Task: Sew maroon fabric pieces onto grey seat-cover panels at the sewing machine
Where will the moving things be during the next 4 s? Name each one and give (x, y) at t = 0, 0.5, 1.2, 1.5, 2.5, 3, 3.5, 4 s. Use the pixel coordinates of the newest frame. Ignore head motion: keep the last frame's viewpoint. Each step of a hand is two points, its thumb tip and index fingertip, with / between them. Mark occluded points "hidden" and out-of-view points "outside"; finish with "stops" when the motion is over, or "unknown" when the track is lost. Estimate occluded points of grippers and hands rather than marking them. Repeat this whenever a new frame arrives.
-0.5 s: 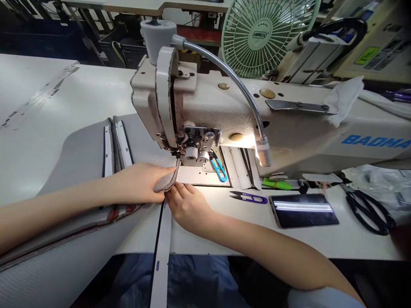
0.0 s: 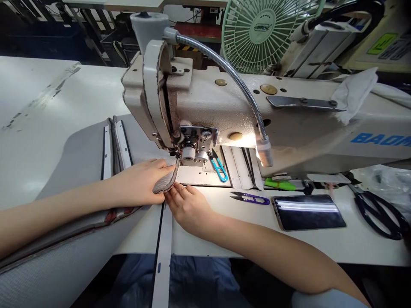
grey-backed maroon seat cover: (106, 207) (108, 206) (113, 198) (111, 205) (104, 193) (104, 175) (101, 177) (100, 178)
white plastic strip with black edge: (164, 252) (163, 254) (167, 250) (164, 254) (162, 244) (163, 240) (167, 221) (169, 220)
left hand: (162, 192)/(175, 169) (165, 192)/(177, 172) (169, 183)/(172, 175) (167, 185)/(168, 183) unknown
right hand: (171, 201)/(166, 191) (171, 201)/(167, 191) (175, 194)/(171, 185) (172, 204)/(167, 194) (152, 214)/(151, 203) (166, 211)/(167, 191) (168, 196)/(170, 181) (169, 202)/(170, 184)

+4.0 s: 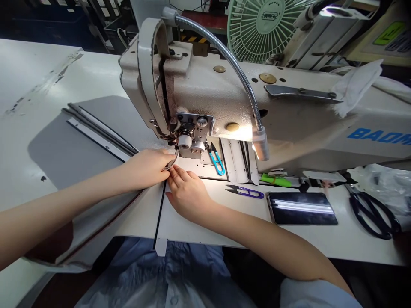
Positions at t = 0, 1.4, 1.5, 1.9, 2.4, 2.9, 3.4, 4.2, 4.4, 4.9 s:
grey-backed maroon seat cover: (100, 163) (107, 154) (108, 149) (107, 148) (109, 141) (112, 138) (112, 119) (113, 104) (114, 100) (112, 98)
white plastic strip with black edge: (165, 207) (165, 188) (166, 184) (167, 183) (167, 182) hidden hidden hidden hidden hidden
left hand: (165, 169)/(168, 169) (162, 173)/(172, 163) (163, 170)/(173, 160) (168, 169)/(169, 171) (168, 162)/(172, 164) (163, 177)/(173, 172) (162, 167)/(173, 161) (168, 154)/(174, 153) stops
right hand: (166, 191)/(167, 173) (171, 194)/(167, 189) (171, 190)/(167, 184) (171, 187)/(169, 181) (172, 184)/(169, 177) (172, 183)/(172, 184) (177, 178)/(170, 171) (179, 167)/(172, 161) (181, 166)/(173, 163) (179, 166)/(171, 165)

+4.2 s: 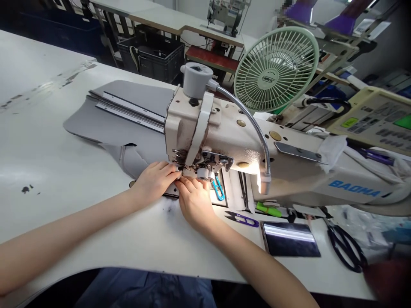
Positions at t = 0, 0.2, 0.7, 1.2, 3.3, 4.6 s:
grey-backed maroon seat cover: (128, 124) (131, 120) (128, 117) (130, 116) outside outside
left hand: (172, 176)/(178, 175) (171, 178)/(178, 175) (171, 174)/(175, 175) (172, 172)/(175, 175) outside/(47, 232) unknown
right hand: (182, 190)/(174, 183) (183, 190)/(176, 186) (183, 189)/(174, 188) (183, 188)/(173, 187) (133, 190)/(136, 208) outside

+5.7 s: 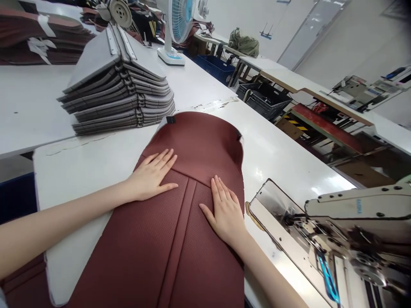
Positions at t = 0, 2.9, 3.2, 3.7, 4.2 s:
grey-backed maroon seat cover: (180, 205) (73, 239) (68, 238) (27, 262) outside
left hand: (177, 184)/(178, 156) (100, 267)/(91, 238) (96, 252)/(89, 229) (14, 219)/outside outside
right hand: (201, 203)/(211, 179) (127, 236)/(132, 224) (131, 239)/(131, 226) (129, 229)/(127, 217) (95, 290)/(81, 273)

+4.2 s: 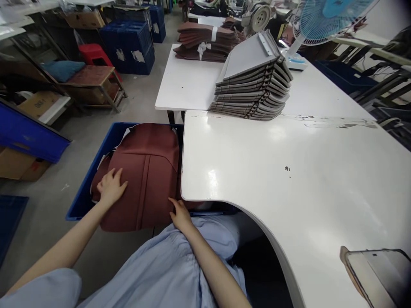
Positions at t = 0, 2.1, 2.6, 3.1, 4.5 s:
maroon fabric piece: hidden hidden hidden (272, 251) (322, 221)

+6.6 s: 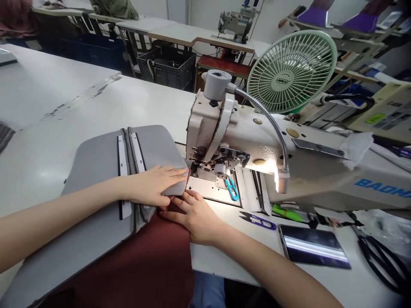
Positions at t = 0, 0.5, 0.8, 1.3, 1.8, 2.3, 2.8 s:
maroon fabric piece: (141, 265) (147, 252) (148, 252) (151, 255) (149, 254) (148, 256) (153, 252)
grey seat panel with two white strips: (122, 188) (136, 182) (137, 181) (141, 179) (142, 179) (142, 178) (146, 176)
left hand: (164, 201)/(186, 179) (162, 197)/(188, 182) (162, 196)/(187, 182) (172, 196)/(192, 182) (174, 194)/(193, 182) (173, 195)/(193, 184) (185, 186)/(186, 191)
right hand: (176, 227)/(160, 213) (176, 227)/(162, 212) (176, 226)/(162, 211) (183, 226)/(168, 209) (182, 224)/(168, 207) (180, 226)/(168, 209) (185, 215)/(174, 200)

